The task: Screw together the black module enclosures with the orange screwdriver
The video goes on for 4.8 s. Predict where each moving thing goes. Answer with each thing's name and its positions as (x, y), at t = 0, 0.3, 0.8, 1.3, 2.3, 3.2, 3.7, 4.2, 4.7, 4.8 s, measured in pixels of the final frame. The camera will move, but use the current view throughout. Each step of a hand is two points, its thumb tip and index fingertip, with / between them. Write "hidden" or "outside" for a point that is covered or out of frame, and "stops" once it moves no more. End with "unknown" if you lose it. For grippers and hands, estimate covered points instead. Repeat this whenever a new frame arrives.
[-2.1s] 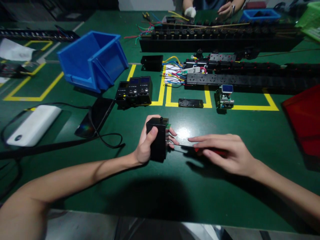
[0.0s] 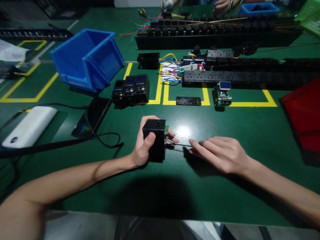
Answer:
left hand: (151, 132)/(158, 123) (150, 132)/(158, 122) (149, 142)/(157, 126) (150, 129)/(157, 121) (151, 129)/(158, 122) (150, 132)/(157, 122) (150, 128)/(157, 121) (152, 138)/(159, 125) (152, 129)/(159, 121) (151, 130)/(158, 122)
right hand: (196, 150)/(191, 143) (199, 137)/(195, 140) (193, 146)/(189, 143) (199, 150)/(191, 144) (199, 151)/(190, 147) (195, 149)/(190, 145) (199, 143)/(192, 142) (194, 151)/(188, 147) (200, 146)/(193, 143) (200, 134)/(193, 138)

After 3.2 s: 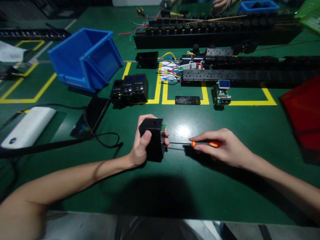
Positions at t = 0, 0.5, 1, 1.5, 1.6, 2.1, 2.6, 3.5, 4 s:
left hand: (148, 131)/(156, 121) (149, 128)/(156, 120) (150, 138)/(157, 125) (150, 129)/(157, 121) (149, 130)/(157, 121) (150, 131)/(156, 121) (151, 124)/(156, 118) (162, 134)/(158, 118) (168, 141)/(159, 118)
right hand: (194, 148)/(189, 144) (197, 142)/(191, 142) (192, 150)/(187, 146) (199, 145)/(192, 142) (198, 133)/(192, 137) (194, 148)/(188, 142) (201, 144)/(191, 139) (196, 147)/(190, 139) (197, 148)/(191, 140)

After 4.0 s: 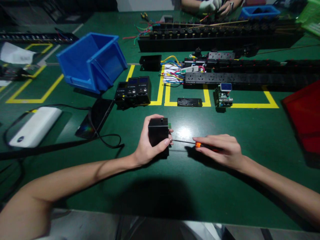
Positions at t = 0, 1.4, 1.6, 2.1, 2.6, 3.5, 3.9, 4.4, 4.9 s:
orange and black screwdriver: (198, 144) (204, 147) (205, 148) (205, 141) (204, 145) (204, 147) (205, 146) (203, 147) (206, 150)
left hand: (171, 142)/(162, 119) (174, 154)/(164, 126) (174, 151)/(165, 124) (174, 153)/(163, 126) (174, 156)/(163, 128) (174, 155)/(165, 129) (175, 153)/(164, 126) stops
right hand: (199, 150)/(193, 141) (203, 152)/(196, 148) (209, 151)/(198, 146) (215, 124)/(203, 135) (210, 151)/(200, 147) (201, 151)/(193, 149) (211, 152)/(200, 150) (203, 139)/(193, 138) (215, 156)/(202, 154)

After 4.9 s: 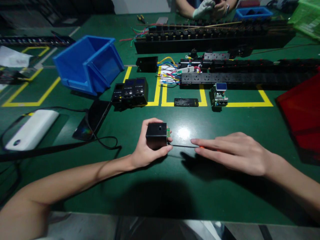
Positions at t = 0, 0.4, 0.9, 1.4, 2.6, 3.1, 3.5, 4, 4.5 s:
black module enclosure: (157, 135) (155, 136) (156, 142) (158, 140) (153, 136) (157, 136) (157, 141) (158, 143) (157, 139)
left hand: (171, 150)/(161, 125) (171, 151)/(159, 125) (172, 158)/(162, 132) (172, 157)/(162, 130) (171, 151)/(158, 126) (172, 153)/(161, 126) (172, 157)/(161, 130) (172, 159)/(162, 132) (171, 154)/(160, 127)
right hand: (210, 154)/(197, 152) (218, 118)/(196, 130) (218, 144)/(192, 137) (216, 163)/(195, 159) (207, 150)/(194, 146) (214, 149)/(197, 145) (217, 125)/(196, 139) (212, 161)/(197, 155) (203, 133)/(196, 141)

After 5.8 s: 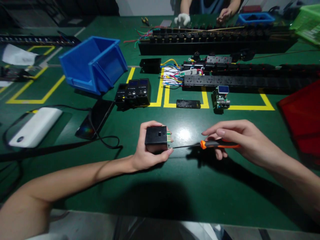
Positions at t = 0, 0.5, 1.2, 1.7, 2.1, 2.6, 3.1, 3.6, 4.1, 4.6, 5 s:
black module enclosure: (157, 139) (158, 142) (160, 141) (161, 149) (159, 143) (158, 141) (159, 142) (157, 135) stops
orange and black screwdriver: (203, 145) (204, 148) (204, 148) (206, 154) (205, 154) (204, 147) (205, 150) (203, 145) (197, 140) stops
left hand: (173, 154)/(160, 127) (174, 157)/(162, 131) (173, 155)/(162, 129) (174, 164)/(167, 138) (174, 159)/(164, 132) (173, 156)/(162, 130) (173, 156)/(162, 130) (172, 148)/(162, 124) (167, 134)/(162, 121) stops
right hand: (210, 132)/(203, 137) (207, 151)/(200, 149) (207, 144)/(199, 146) (206, 161)/(199, 155) (211, 158)/(201, 155) (211, 131)/(198, 139) (208, 155)/(200, 148) (209, 148)/(199, 142) (201, 143)/(194, 138) stops

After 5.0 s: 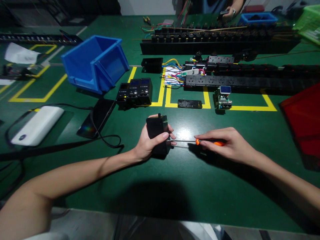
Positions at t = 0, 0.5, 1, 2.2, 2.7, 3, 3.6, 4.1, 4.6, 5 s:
orange and black screwdriver: (198, 141) (197, 149) (197, 141) (196, 141) (195, 143) (197, 142) (196, 138) (197, 139) (196, 140) (197, 142)
right hand: (201, 145)/(194, 140) (210, 154)/(195, 153) (205, 128)/(196, 138) (204, 126)/(195, 140) (209, 145)/(192, 140) (206, 145)/(195, 138) (204, 139)/(198, 140) (208, 134)/(196, 137) (204, 144)/(195, 143) (205, 145)/(194, 138)

